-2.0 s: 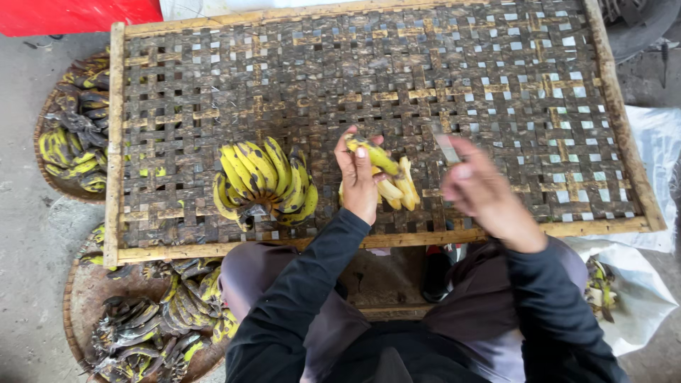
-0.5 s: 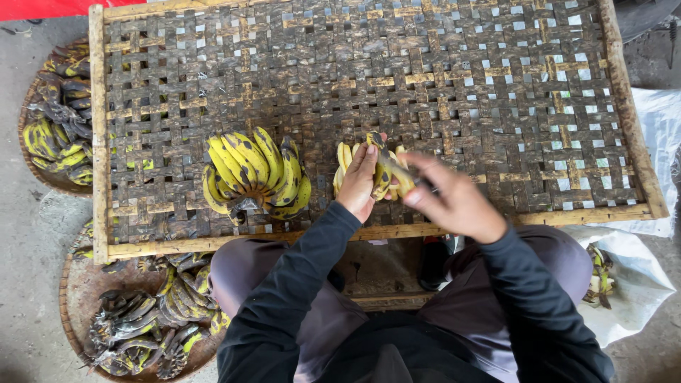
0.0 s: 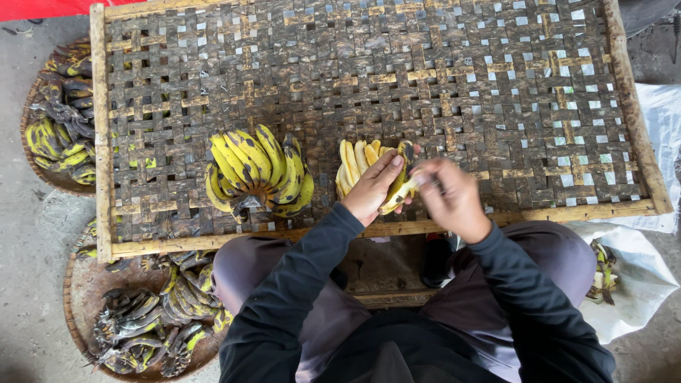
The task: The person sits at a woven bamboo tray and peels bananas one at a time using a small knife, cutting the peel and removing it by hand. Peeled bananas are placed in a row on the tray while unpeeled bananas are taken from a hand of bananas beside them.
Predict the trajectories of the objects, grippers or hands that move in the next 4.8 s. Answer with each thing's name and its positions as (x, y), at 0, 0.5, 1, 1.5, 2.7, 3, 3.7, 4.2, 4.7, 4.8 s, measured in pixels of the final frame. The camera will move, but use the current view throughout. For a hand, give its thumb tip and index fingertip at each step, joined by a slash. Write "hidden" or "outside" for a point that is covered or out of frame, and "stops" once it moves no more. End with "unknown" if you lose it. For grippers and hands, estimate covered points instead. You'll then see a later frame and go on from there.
small knife: hidden hidden hidden (392, 140) (408, 146) (430, 145) (466, 134) hidden hidden hidden
small yellow banana: (400, 179) (405, 185) (406, 183) (384, 167) (387, 166) (395, 170) (422, 165) (370, 158) (361, 156) (360, 157)
banana peel: hidden hidden hidden hidden hidden hidden (436, 161) (658, 201) hidden hidden
left hand: (397, 160)/(409, 152) (397, 162)/(419, 156) (403, 164)/(417, 154) (378, 148)/(382, 136) (380, 155)/(380, 137) (377, 155)/(376, 135) (422, 175)/(411, 131) (360, 129)/(377, 120) (342, 131)/(352, 123) (336, 131)/(347, 121)
right hand: (420, 175)/(420, 170) outside/(668, 228) outside (391, 148)/(399, 136) (400, 157)/(399, 157) (410, 151)/(401, 152) (448, 145)/(437, 151) outside (673, 194)/outside (649, 180)/(658, 172)

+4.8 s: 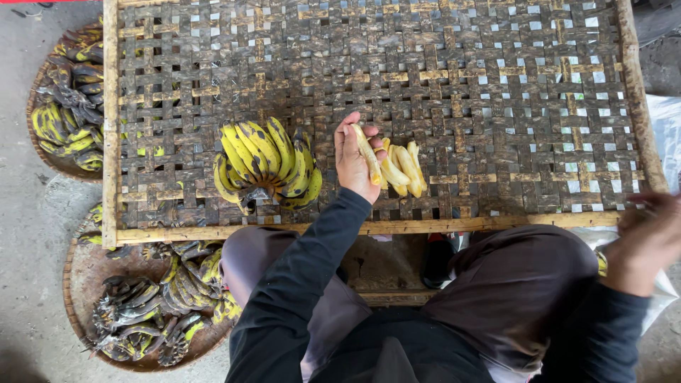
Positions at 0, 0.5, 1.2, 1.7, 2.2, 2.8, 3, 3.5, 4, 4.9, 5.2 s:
small knife: hidden (372, 188) (374, 179) (385, 164) (411, 138) (464, 123) (470, 118) (453, 123) (409, 169) (456, 143) (470, 143)
small yellow banana: (368, 154) (352, 152) (368, 161) (387, 177) (411, 171) (442, 171) stops
small yellow banana: hidden hidden hidden hidden hidden hidden (303, 156) (285, 155) (390, 172) (381, 153) (333, 125)
left hand: (345, 127)/(356, 118) (329, 129)/(341, 122) (349, 136)/(361, 135) (381, 149)/(393, 151) (402, 126)/(423, 127) (335, 167)/(307, 137) (314, 175)/(288, 143) (280, 148)/(275, 130) (397, 181)/(397, 163) (387, 165)/(382, 136) (317, 135)/(321, 116)
right hand: (656, 190)/(664, 183) (385, 201)/(380, 168) (388, 192)/(388, 164) (401, 179)/(402, 158) (435, 162)/(422, 137) (471, 145)/(475, 111) (473, 142)/(480, 109) (460, 148)/(462, 119) (416, 184)/(411, 151) (465, 145)/(452, 152) (476, 143)/(464, 149)

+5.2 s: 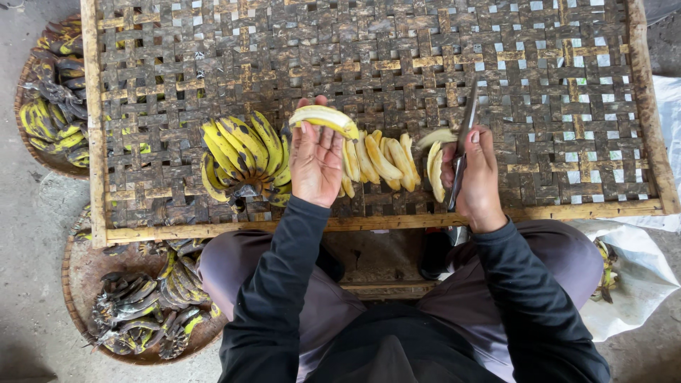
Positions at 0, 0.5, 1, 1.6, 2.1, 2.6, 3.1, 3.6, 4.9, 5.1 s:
small knife: (466, 133) (394, 166) (417, 151) (492, 137) (450, 155) (409, 173) (367, 190) (370, 191) (378, 167) (378, 166)
small yellow banana: (323, 117) (383, 169) (386, 176) (382, 152) (363, 153) (363, 157) (348, 153) (354, 155) (383, 174) (383, 174)
banana peel: hidden hidden hidden (445, 134) (655, 244) hidden hidden hidden hidden hidden
left hand: (306, 128)/(311, 107) (368, 154)/(393, 141) (374, 157)/(382, 146) (372, 147)/(372, 128) (346, 130)/(359, 118) (336, 134)/(351, 124) (320, 136)/(333, 125) (325, 138)/(339, 129) (373, 142)/(387, 145) (375, 143)/(390, 146)
right hand: (472, 132)/(460, 139) (385, 179)/(401, 161) (399, 166)/(409, 159) (467, 141)/(474, 137) outside/(677, 221) (617, 159)/(599, 144) (379, 200)/(373, 172) (382, 201)/(378, 174) (391, 180)/(393, 156) (392, 179)/(394, 153)

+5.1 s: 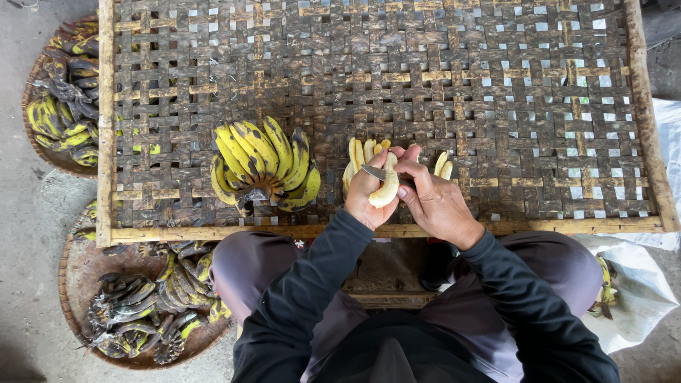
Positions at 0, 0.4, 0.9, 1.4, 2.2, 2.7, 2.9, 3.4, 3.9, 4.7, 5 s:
small knife: (385, 176) (387, 172) (394, 159) (480, 114) (499, 113) (472, 124) (434, 174) (409, 178) (401, 183) (443, 167) (620, 154)
small yellow banana: (388, 183) (391, 183) (397, 184) (428, 181) stops
small yellow banana: hidden hidden hidden hidden hidden (266, 152) (351, 169) (393, 176) (404, 181) (364, 154) (339, 162)
left hand: (381, 153)/(396, 156) (384, 150)/(398, 153) (391, 151)/(402, 152) (426, 133)/(418, 113) (313, 136)/(292, 127) (227, 131)/(248, 126) (344, 143)/(349, 136) (402, 192)/(396, 165) (398, 189)/(391, 163) (361, 158)/(347, 141) (310, 144)/(326, 139)
right hand: (398, 188)/(401, 163) (402, 184)/(403, 160) (408, 176)/(410, 155) (483, 138)/(489, 106) (498, 132)/(513, 101) (469, 143)/(478, 112) (443, 171)/(428, 146) (418, 191)/(414, 160) (411, 197)/(412, 162) (455, 154)/(440, 162) (642, 153)/(609, 149)

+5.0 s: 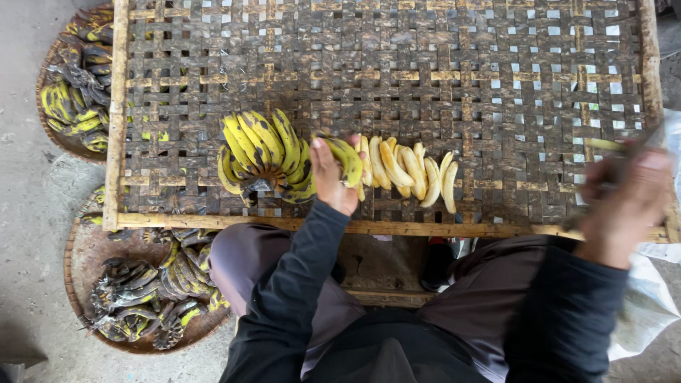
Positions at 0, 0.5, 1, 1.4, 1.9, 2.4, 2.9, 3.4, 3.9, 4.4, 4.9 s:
small knife: (628, 162) (496, 168) (374, 173) (385, 175) hidden hidden hidden (405, 150) (432, 145) (452, 139) (426, 150)
small yellow banana: (345, 159) (378, 157) (361, 146) (377, 155) (409, 195) (401, 169) (395, 165) (388, 158) (397, 168) (398, 159) (370, 157)
left hand: (316, 139)/(332, 134) (360, 142)/(372, 142) (346, 137)/(354, 133) (363, 143)/(374, 130) (412, 183)/(417, 177) (399, 163)/(405, 147) (385, 156)/(393, 145) (379, 156)/(387, 148) (379, 156)/(377, 150) (396, 159)/(386, 134) (349, 128)/(376, 119)
right hand: (651, 161)/(617, 156) (668, 213)/(663, 202) (387, 187)/(384, 148) (400, 188)/(391, 167) (537, 127)/(531, 107) outside/(680, 277) (590, 181)/(595, 166) (396, 155)/(403, 146) (410, 151)/(402, 152) (428, 143)/(417, 145) unknown

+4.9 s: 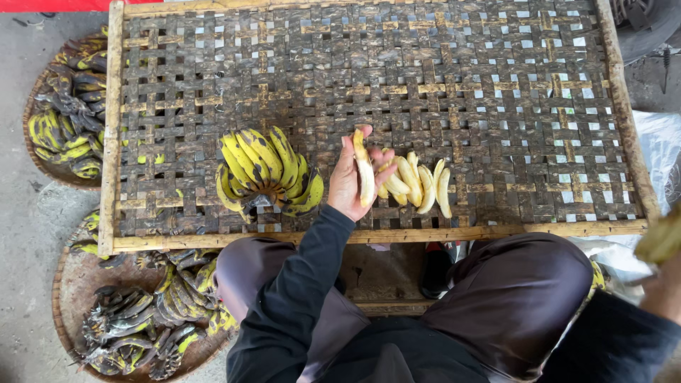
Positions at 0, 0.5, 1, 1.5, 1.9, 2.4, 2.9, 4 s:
small knife: (417, 159) (392, 172) (365, 186) (369, 185) (368, 192) (374, 191) (380, 179) (398, 162)
small yellow banana: (364, 168) (356, 155) (348, 151) (356, 153) (361, 163) (369, 174) (380, 173) (388, 177)
left hand: (342, 142)/(368, 132) (331, 132)/(354, 131) (322, 131)/(343, 127) (332, 133)/(354, 127) (331, 126)/(344, 125) (345, 133)/(360, 135) (361, 132)/(378, 139) (363, 148)/(382, 145)

